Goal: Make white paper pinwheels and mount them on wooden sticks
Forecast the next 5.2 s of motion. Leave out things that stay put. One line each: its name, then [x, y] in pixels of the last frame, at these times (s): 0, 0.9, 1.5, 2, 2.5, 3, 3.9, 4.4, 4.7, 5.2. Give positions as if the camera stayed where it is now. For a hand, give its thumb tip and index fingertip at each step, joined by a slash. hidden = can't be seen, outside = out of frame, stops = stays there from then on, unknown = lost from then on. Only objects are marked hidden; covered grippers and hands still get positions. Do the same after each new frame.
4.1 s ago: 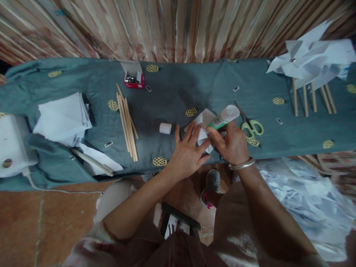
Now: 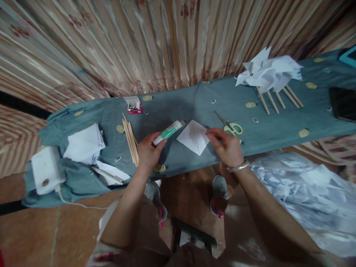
white paper square for a pinwheel: [194, 137] [196, 127] [194, 125] [194, 126] [194, 125] [193, 125] [193, 125] [194, 130] [195, 132] [196, 137]
left hand: [166, 140]/[162, 134] [193, 147]/[196, 146] [193, 147]/[197, 145] [193, 145]/[196, 144] [192, 144]/[195, 143] [192, 144]/[195, 143] [192, 145]/[195, 143] [186, 146]/[192, 143] [198, 152]/[198, 147] [199, 154]/[198, 152]
right hand: [206, 136]/[204, 132] [202, 145]/[200, 141] [197, 141]/[198, 144] [198, 141]/[199, 143] [198, 141]/[198, 143] [201, 141]/[193, 138] [206, 135]/[200, 127] [207, 133]/[207, 127] [209, 136]/[207, 134] [212, 141]/[209, 143]

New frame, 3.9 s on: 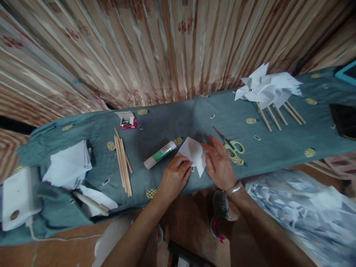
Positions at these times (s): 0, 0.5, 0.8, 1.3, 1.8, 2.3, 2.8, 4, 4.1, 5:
white paper square for a pinwheel: [192, 153] [193, 157] [193, 157] [193, 159] [195, 160] [200, 169] [197, 159] [200, 162] [200, 163] [199, 160]
left hand: [191, 168]/[194, 165] [184, 169]/[191, 166] [198, 178]/[197, 171] [199, 178]/[197, 175] [199, 179]/[199, 178] [197, 190]/[196, 190] [197, 178]/[198, 176] [194, 180]/[197, 177] [195, 180]/[197, 177] [197, 178]/[200, 175]
right hand: [206, 156]/[199, 146] [207, 153]/[207, 146] [210, 157]/[207, 153] [213, 163]/[210, 165] [220, 168]/[213, 163] [210, 182]/[201, 177] [209, 172]/[198, 166] [209, 179]/[207, 178] [208, 177]/[206, 177] [203, 168]/[203, 169]

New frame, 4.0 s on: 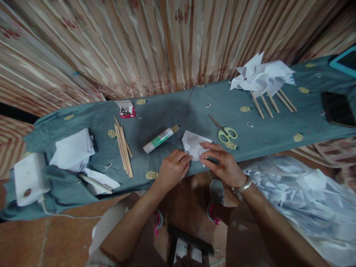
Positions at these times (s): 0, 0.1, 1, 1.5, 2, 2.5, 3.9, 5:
left hand: [189, 162]/[192, 159] [189, 162]/[192, 160] [191, 160]/[195, 158] [191, 159]/[195, 156] [191, 159]/[195, 156] [192, 159]/[195, 157] [186, 155]/[190, 153] [195, 166]/[195, 166]
right hand: [202, 160]/[200, 160] [201, 159]/[200, 159] [198, 152]/[197, 153] [198, 151]/[197, 153] [198, 151]/[197, 152] [197, 151]/[193, 149] [208, 140]/[206, 131] [208, 159]/[195, 154]

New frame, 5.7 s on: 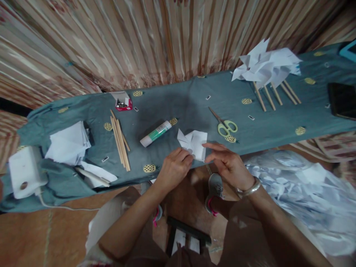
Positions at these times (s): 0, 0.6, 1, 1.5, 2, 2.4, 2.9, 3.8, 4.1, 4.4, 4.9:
right hand: [216, 159]/[205, 163] [199, 154]/[196, 155] [196, 150]/[194, 151] [196, 148]/[194, 150] [195, 147]/[193, 150] [194, 148]/[194, 149] [194, 147]/[194, 149] [196, 151]/[189, 147] [197, 151]/[188, 148] [205, 148]/[193, 143] [199, 151]/[190, 146]

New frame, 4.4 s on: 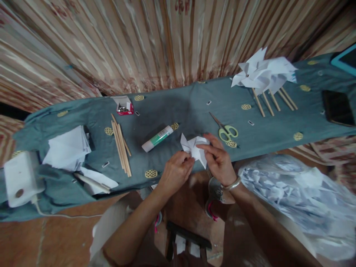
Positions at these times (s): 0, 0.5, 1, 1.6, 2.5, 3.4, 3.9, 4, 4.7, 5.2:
left hand: [193, 163]/[194, 163] [193, 164]/[194, 164] [193, 164]/[193, 163] [187, 159]/[189, 157] [194, 168]/[194, 157] [191, 165]/[194, 165] [180, 160]/[183, 151] [184, 164]/[188, 156] [189, 171]/[195, 164] [190, 171]/[196, 164]
right hand: [207, 153]/[195, 148] [201, 156]/[191, 152] [196, 157]/[188, 153] [208, 145]/[206, 138] [210, 153]/[207, 146] [204, 165]/[200, 161] [197, 157]/[194, 157] [196, 157]/[194, 157] stops

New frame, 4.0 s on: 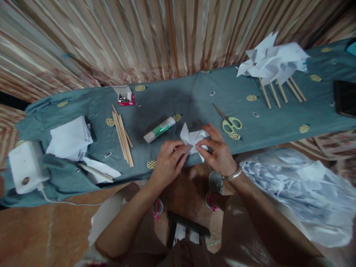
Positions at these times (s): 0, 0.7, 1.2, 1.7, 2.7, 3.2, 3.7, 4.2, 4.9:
left hand: [186, 155]/[190, 147] [191, 162]/[197, 154] [192, 162]/[198, 155] [192, 162]/[198, 155] [181, 142]/[186, 138] [188, 140]/[189, 141] stops

